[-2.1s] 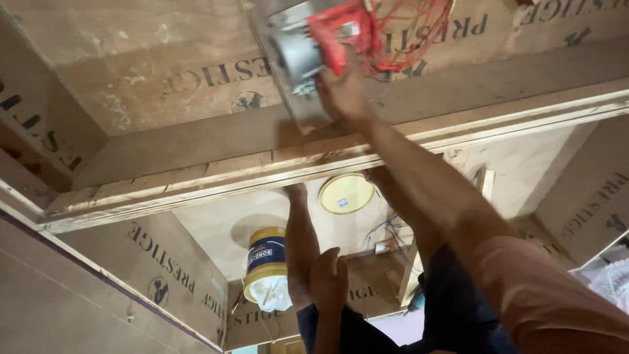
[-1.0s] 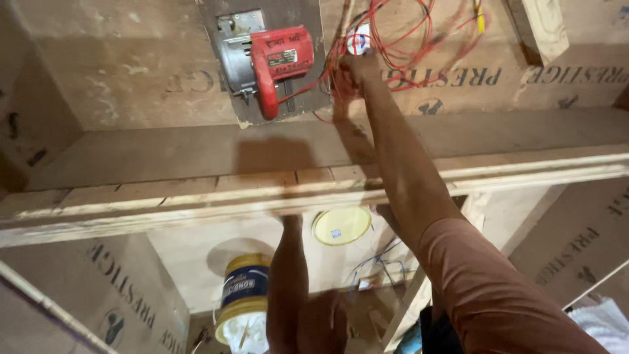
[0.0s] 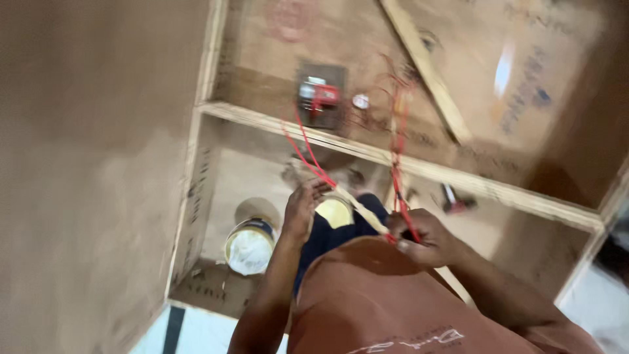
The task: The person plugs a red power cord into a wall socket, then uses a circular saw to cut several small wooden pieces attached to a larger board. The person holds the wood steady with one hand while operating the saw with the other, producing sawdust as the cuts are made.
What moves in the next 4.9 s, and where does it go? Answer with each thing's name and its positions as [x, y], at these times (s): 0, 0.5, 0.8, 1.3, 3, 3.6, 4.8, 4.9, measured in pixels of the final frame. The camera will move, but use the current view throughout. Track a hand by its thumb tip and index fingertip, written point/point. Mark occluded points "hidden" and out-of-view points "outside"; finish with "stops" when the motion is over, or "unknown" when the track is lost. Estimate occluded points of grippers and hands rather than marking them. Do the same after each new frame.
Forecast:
red power cord: [369, 214] outside outside outside outside outside outside outside
left hand: [317, 188]/[334, 179] outside outside outside outside outside outside outside
right hand: [396, 247]/[400, 245] [321, 296]/[291, 278] [248, 295]/[232, 286] [223, 246]/[221, 234] outside outside outside outside

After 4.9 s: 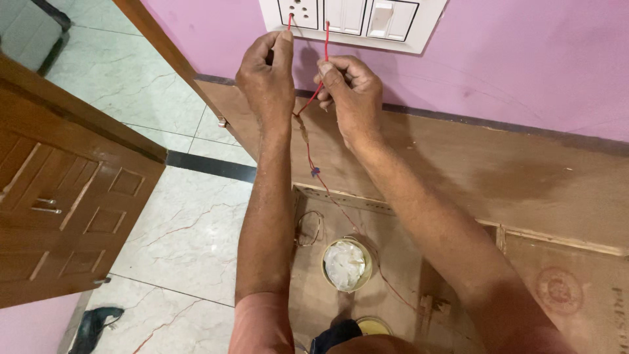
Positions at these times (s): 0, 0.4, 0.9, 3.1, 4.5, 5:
red circular saw with plywood base board: [514, 340] [514, 340] [514, 340] [514, 340] [514, 340] [527, 350]
red power cord: [301, 123] [283, 121] [296, 122] [415, 316] stops
left hand: [282, 36]/[284, 37] [281, 19]/[274, 30] [274, 43]/[266, 40] unknown
right hand: [324, 66]/[320, 66] [324, 72]/[318, 69] [304, 61]/[299, 62] outside outside [455, 330]/[456, 332]

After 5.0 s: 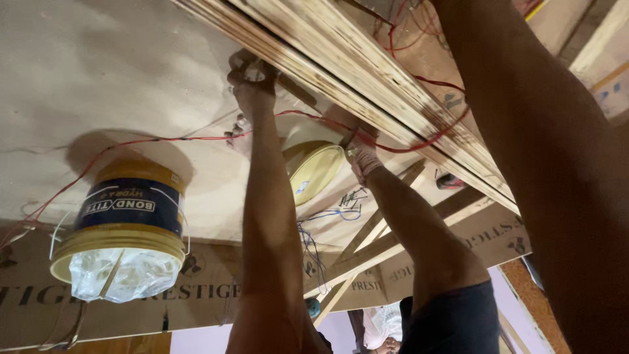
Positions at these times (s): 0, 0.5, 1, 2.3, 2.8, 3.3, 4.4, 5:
red circular saw with plywood base board: outside outside [619, 161] [412, 198] [420, 224] [417, 215] [426, 204] [413, 199]
small L-shaped plywood piece: [263, 71] [106, 102] [199, 301] [533, 224] [477, 211] [534, 234] [489, 127] [489, 102]
left hand: [281, 49]/[236, 51] [119, 115]/[91, 123] [159, 271]/[107, 228] [505, 195]/[515, 173] [471, 176]/[461, 169] [505, 183]/[523, 162] [308, 65]/outside [281, 42]/outside
right hand: [297, 74]/[305, 64] outside [579, 225]/[577, 195] [429, 235]/[424, 221] [426, 229]/[416, 214] [425, 231]/[417, 214] [443, 231]/[434, 208] [427, 227]/[423, 209]

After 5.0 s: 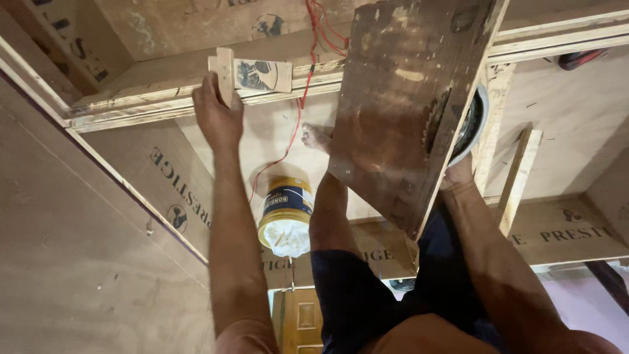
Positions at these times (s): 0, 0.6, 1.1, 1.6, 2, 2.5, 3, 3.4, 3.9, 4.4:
red circular saw with plywood base board: [418, 113] [417, 128] [382, 146] [322, 147] [281, 139] [310, 126] [342, 142] [355, 136] [352, 137] [347, 139]
small L-shaped plywood piece: [244, 76] [230, 96] [217, 107] stops
left hand: [235, 94]/[212, 70] [238, 108]/[192, 106] [226, 130]/[181, 125] [269, 239]/[267, 216] [245, 204]/[233, 197] [276, 176]/[288, 170] [319, 198]/[322, 193] [326, 206]/[327, 199] [317, 200]/[326, 202] [323, 219]/[329, 219]
right hand: [452, 129]/[442, 115] [446, 133]/[432, 125] [422, 151]/[418, 134] [356, 172]/[368, 150] [320, 178]/[333, 148] [339, 170]/[348, 133] [350, 198]/[349, 174] [359, 188]/[353, 170] [354, 185]/[349, 166] [357, 190]/[351, 169]

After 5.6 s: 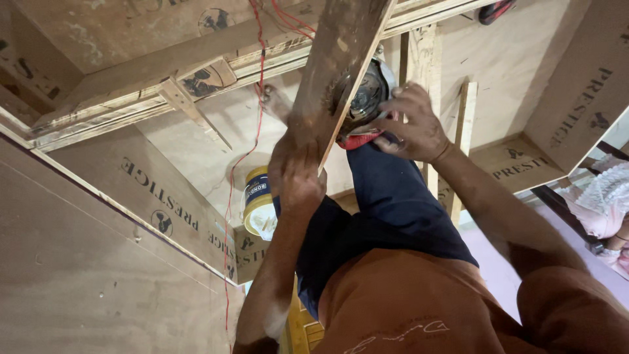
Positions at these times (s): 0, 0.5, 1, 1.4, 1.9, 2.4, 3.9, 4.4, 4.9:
red circular saw with plywood base board: [349, 84] [358, 82] [364, 78] [357, 83] [361, 81] [362, 82] [347, 95] [345, 97] [342, 98]
small L-shaped plywood piece: [194, 90] [194, 90] [194, 89] [267, 109] [305, 124] [309, 123] [323, 131] [319, 131] [315, 132]
left hand: [323, 168]/[312, 142] [255, 131]/[227, 117] [214, 104]/[184, 101] [263, 135]/[271, 134] [308, 149]/[293, 130] [313, 155]/[299, 114] [338, 162]/[314, 143] [333, 157]/[308, 141] [329, 155]/[304, 141]
right hand: [378, 137]/[379, 123] [386, 135]/[380, 128] [392, 136]/[385, 129] [387, 135]/[379, 131] [387, 139]/[383, 133] [385, 140]/[381, 136] [376, 135]/[360, 137] [371, 138]/[358, 138] [371, 141]/[357, 141]

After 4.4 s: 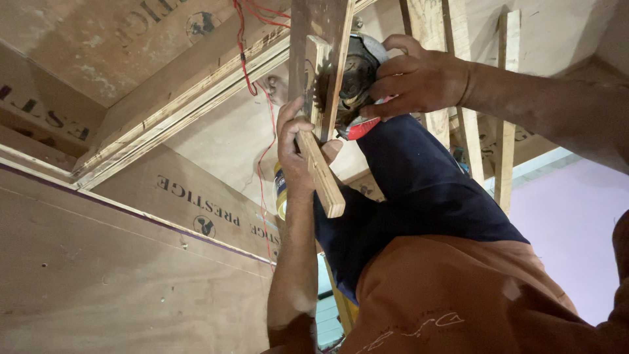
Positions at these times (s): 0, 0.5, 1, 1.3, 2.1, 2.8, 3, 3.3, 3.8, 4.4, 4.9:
red circular saw with plywood base board: [342, 69] [340, 71] [337, 71] [337, 73] [338, 72] [347, 65] [343, 64] [344, 64] [346, 69] [356, 63] [359, 65]
small L-shaped plywood piece: [313, 120] [309, 121] [305, 122] [304, 121] [305, 122] [209, 95] [211, 89] [203, 86] [197, 94] stops
left hand: [341, 141]/[310, 129] [336, 140]/[306, 130] [334, 142]/[304, 131] [333, 141]/[304, 131] [326, 144]/[304, 131] [211, 114]/[209, 106] [207, 114]/[208, 105] [196, 115]/[201, 100] [256, 145]/[257, 142] [357, 130]/[376, 136] [354, 139]/[369, 136]
right hand: [382, 110]/[365, 114] [384, 112]/[366, 116] [382, 112]/[364, 115] [381, 111]/[363, 116] [378, 111]/[361, 116] [398, 107]/[379, 111] [398, 110]/[379, 112] [397, 110]/[380, 112] [397, 111]/[378, 114] [405, 105]/[392, 107] [408, 113]/[398, 112]

